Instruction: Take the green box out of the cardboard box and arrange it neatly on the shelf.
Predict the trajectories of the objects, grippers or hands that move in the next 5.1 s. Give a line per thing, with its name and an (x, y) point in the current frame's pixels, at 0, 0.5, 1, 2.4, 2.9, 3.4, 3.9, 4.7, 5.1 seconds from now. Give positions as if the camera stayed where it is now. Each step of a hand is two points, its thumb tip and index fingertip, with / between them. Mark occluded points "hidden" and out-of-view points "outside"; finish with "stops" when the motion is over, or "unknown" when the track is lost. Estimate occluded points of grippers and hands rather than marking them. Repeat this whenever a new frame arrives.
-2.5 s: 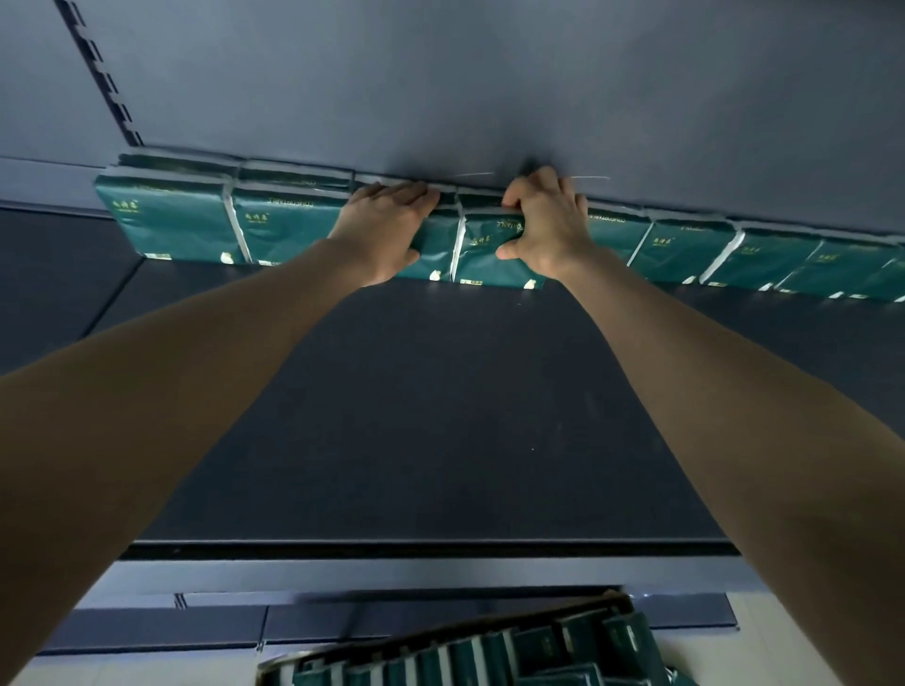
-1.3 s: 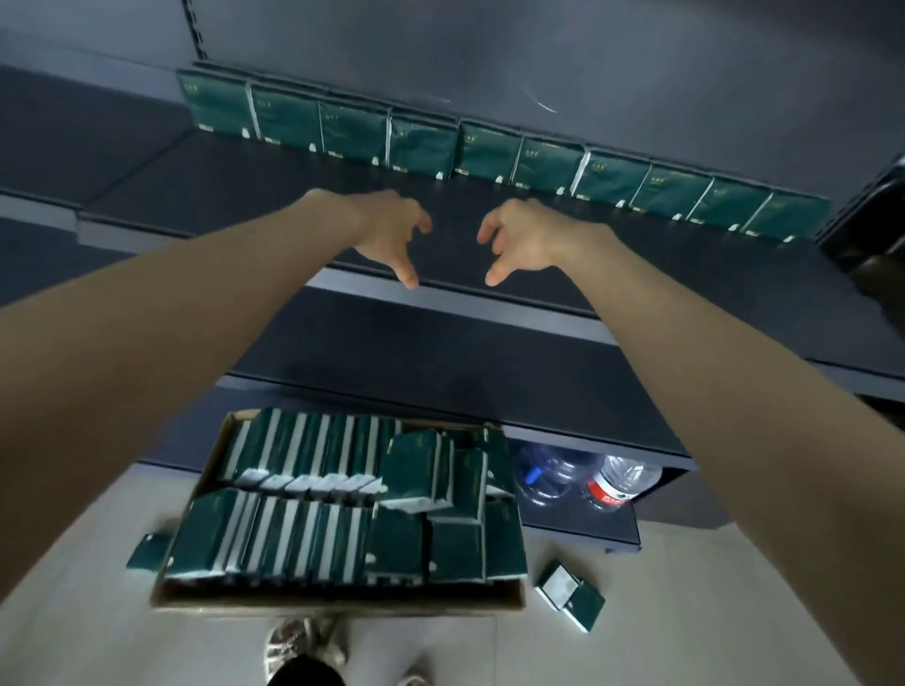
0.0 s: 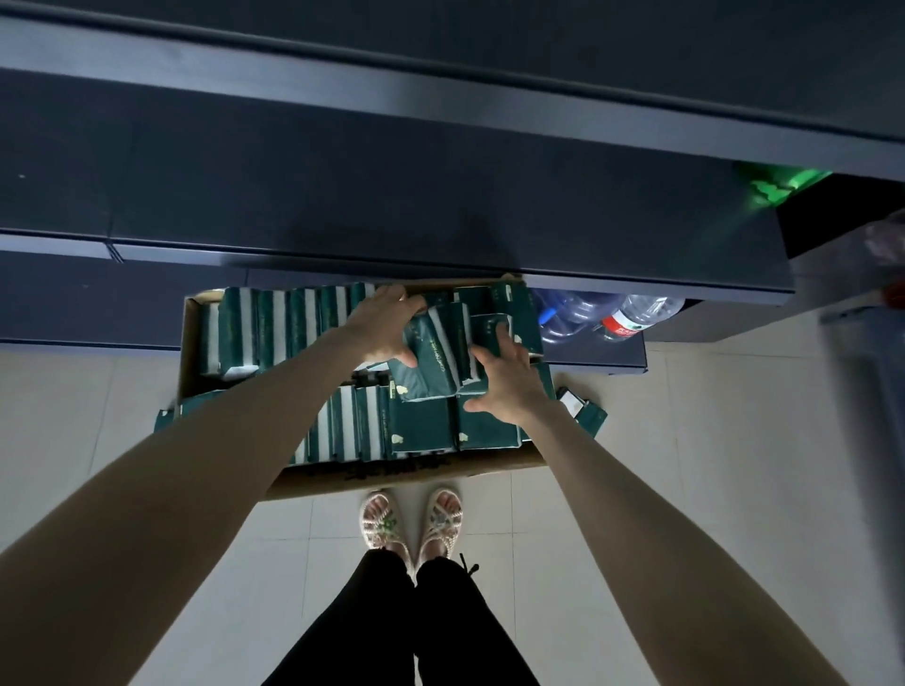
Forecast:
green tissue pack: (424, 354) (426, 282) outside outside outside stops
green tissue pack: (421, 424) (421, 424) (421, 424) (421, 424) (421, 424) (421, 424) (421, 424) (421, 424) (388, 428)
left hand: (417, 363)/(420, 301) (412, 277)/(387, 252) outside outside outside (236, 26)/outside (266, 350)/(273, 276) (332, 451)/(321, 408) (326, 439)/(320, 405)
right hand: (466, 403)/(471, 339) (441, 309)/(450, 261) outside outside outside (375, 21)/outside (350, 348)/(354, 294) (400, 417)/(451, 389) (376, 438)/(411, 425)

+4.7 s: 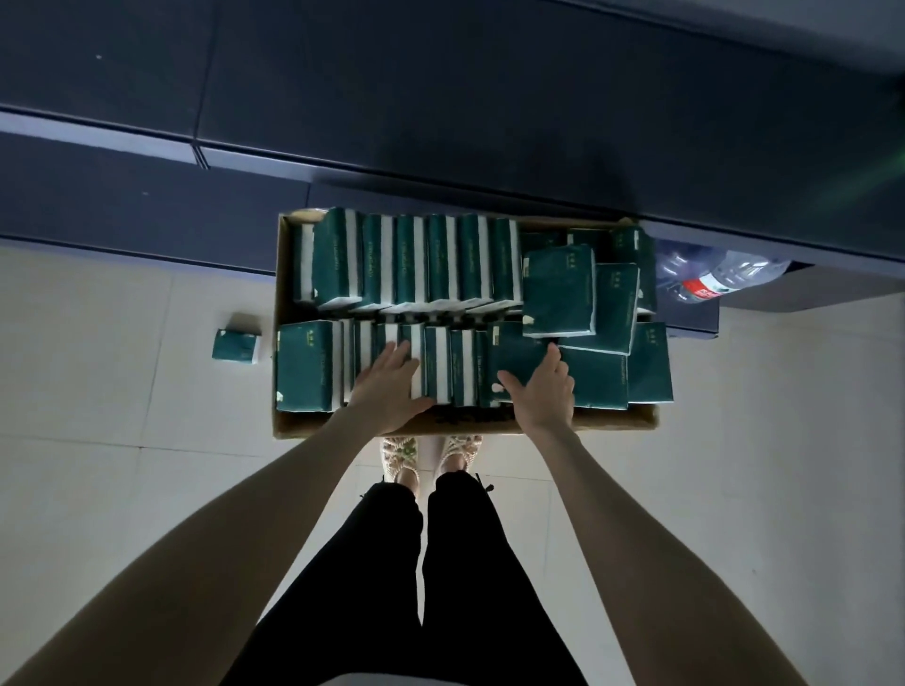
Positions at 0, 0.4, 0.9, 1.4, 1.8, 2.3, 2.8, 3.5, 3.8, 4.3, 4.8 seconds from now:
green tissue pack: (515, 356) (490, 377) (562, 256) outside outside outside outside outside stops
left hand: (432, 396)/(417, 349) (431, 384)/(420, 347) (520, 282)/(519, 239) outside outside outside outside outside outside (390, 290)/(389, 196) (380, 317)/(348, 231)
right hand: (502, 368)/(555, 344) (478, 387)/(510, 377) (567, 285)/(588, 229) outside outside outside outside outside outside (495, 304)/(487, 236) (467, 354)/(464, 277)

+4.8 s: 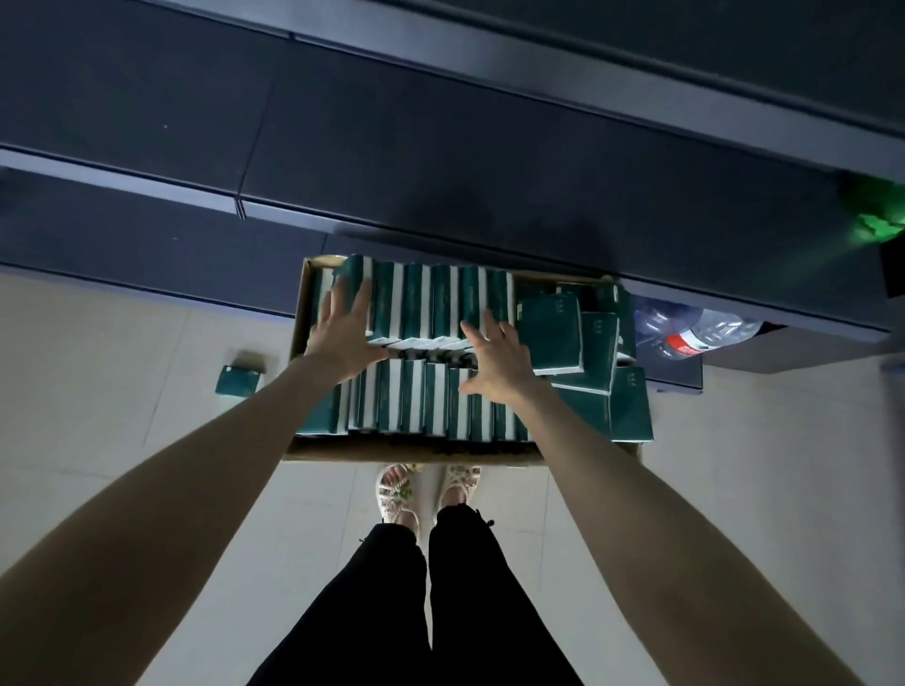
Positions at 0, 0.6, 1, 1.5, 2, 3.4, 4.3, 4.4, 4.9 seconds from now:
green tissue pack: (352, 287) (349, 296) (406, 276) (624, 200) outside outside outside stops
left hand: (388, 349)/(365, 274) (347, 322)/(350, 319) (391, 294)/(397, 291) (655, 267)/(648, 247) outside outside outside (609, 54)/outside (426, 307)/(425, 237)
right hand: (464, 386)/(464, 318) (456, 385)/(460, 322) (465, 270)/(470, 270) (657, 200)/(657, 200) outside outside outside (723, 71)/outside (505, 317)/(507, 268)

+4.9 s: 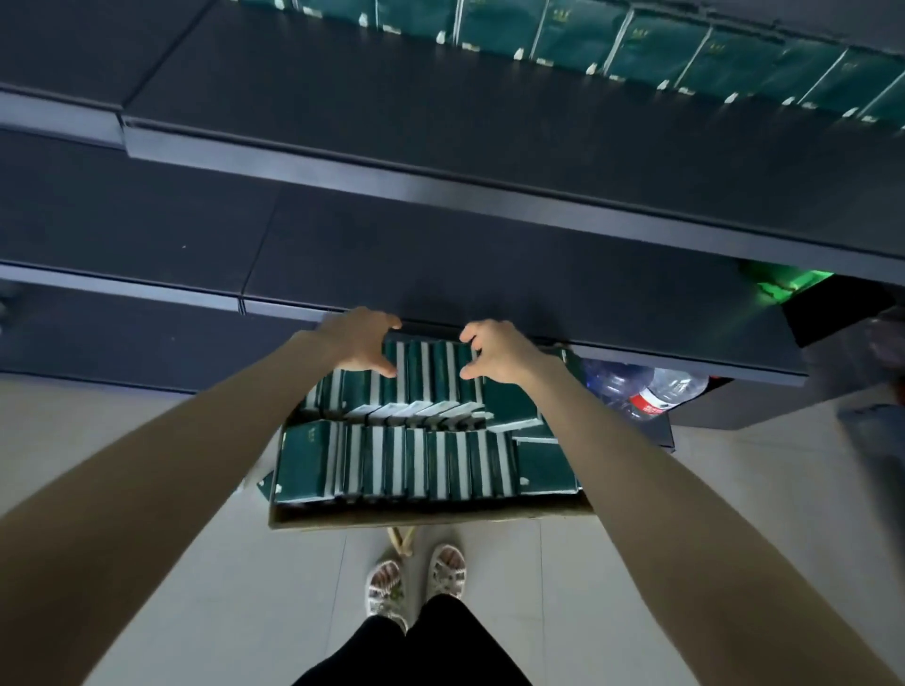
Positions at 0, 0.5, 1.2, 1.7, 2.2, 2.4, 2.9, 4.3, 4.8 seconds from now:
green tissue pack: (468, 377) (468, 377) (454, 377) (573, 270) (822, 139) (842, 117) (796, 84) (783, 87) (783, 87)
left hand: (398, 372)/(396, 318) (392, 411)/(390, 357) (403, 396)/(397, 346) (551, 286)/(546, 245) (763, 161)/(766, 86) (772, 130)/(783, 58) (745, 92)/(767, 16) (720, 66)/outside (515, 209)/(506, 142)
right hand: (463, 375)/(463, 338) (439, 397)/(456, 371) (460, 384)/(470, 379) (617, 273)/(611, 248) (845, 138)/(848, 98) (866, 116)/(868, 78) (816, 75)/(818, 35) (790, 57)/(782, 9) (595, 200)/(584, 154)

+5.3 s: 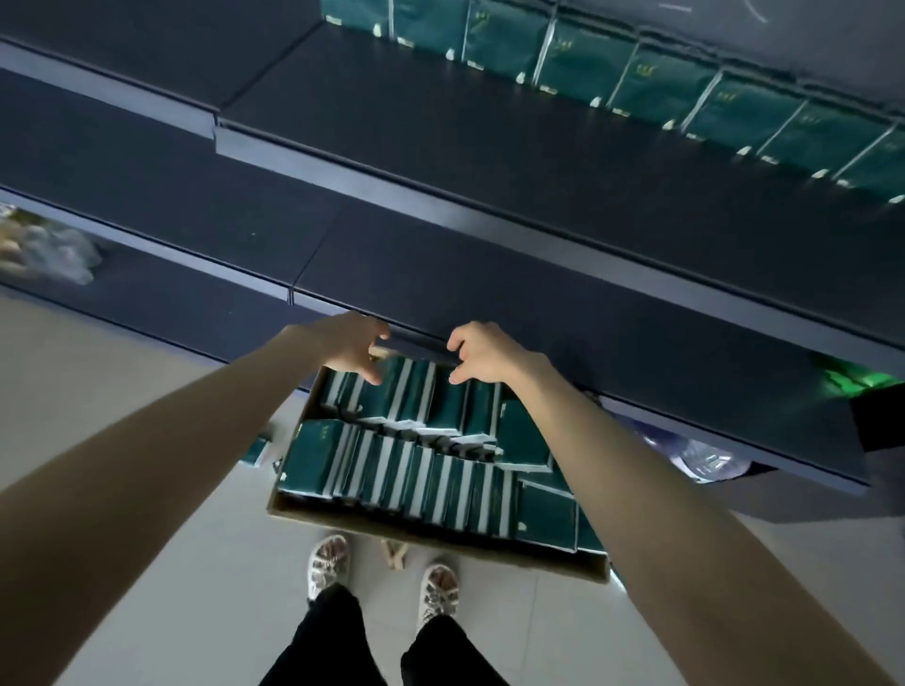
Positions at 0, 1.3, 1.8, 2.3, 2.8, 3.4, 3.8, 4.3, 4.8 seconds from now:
green tissue pack: (379, 392) (420, 380) (665, 387) outside outside outside stops
left hand: (384, 382)/(385, 333) (388, 395)/(400, 351) (650, 406)/(633, 373) (890, 381)/(891, 302) outside outside (900, 197)/outside outside outside
right hand: (452, 380)/(450, 349) (427, 383)/(440, 380) (707, 414)/(710, 379) outside outside outside outside outside outside

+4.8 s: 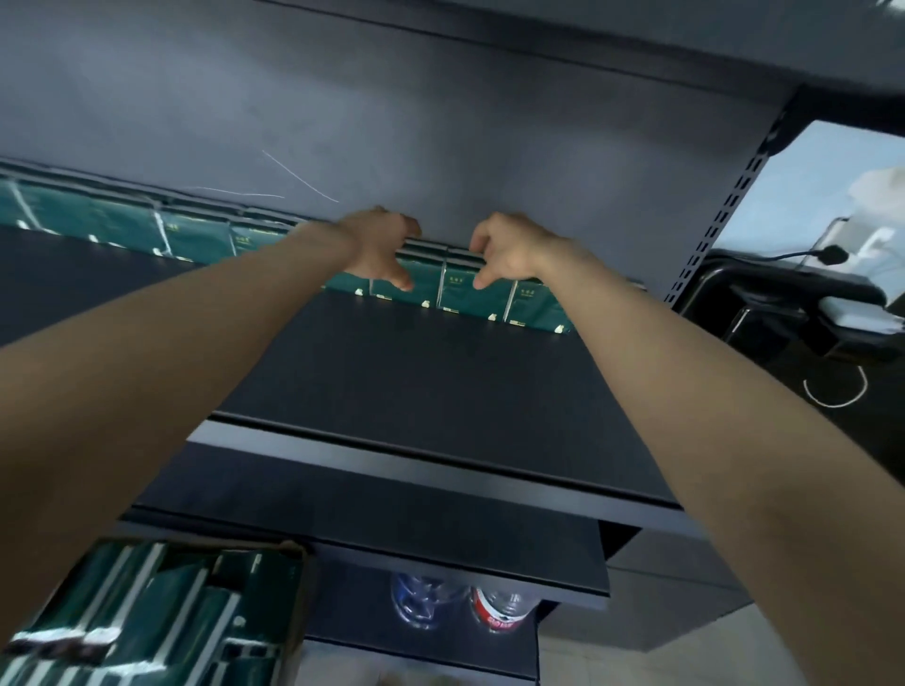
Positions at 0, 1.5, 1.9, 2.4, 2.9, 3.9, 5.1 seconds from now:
green tissue pack: hidden (26, 588) (26, 588) (4, 589) (69, 608) (575, 440) (597, 314)
left hand: (410, 287)/(413, 236) outside outside outside outside/(49, 552) (490, 446)/(496, 381) (552, 314)/(562, 266)
right hand: (474, 285)/(474, 249) outside/(16, 578) outside/(54, 582) outside/(6, 595) (29, 653)/(71, 604) (581, 453)/(590, 425) (609, 313)/(609, 275)

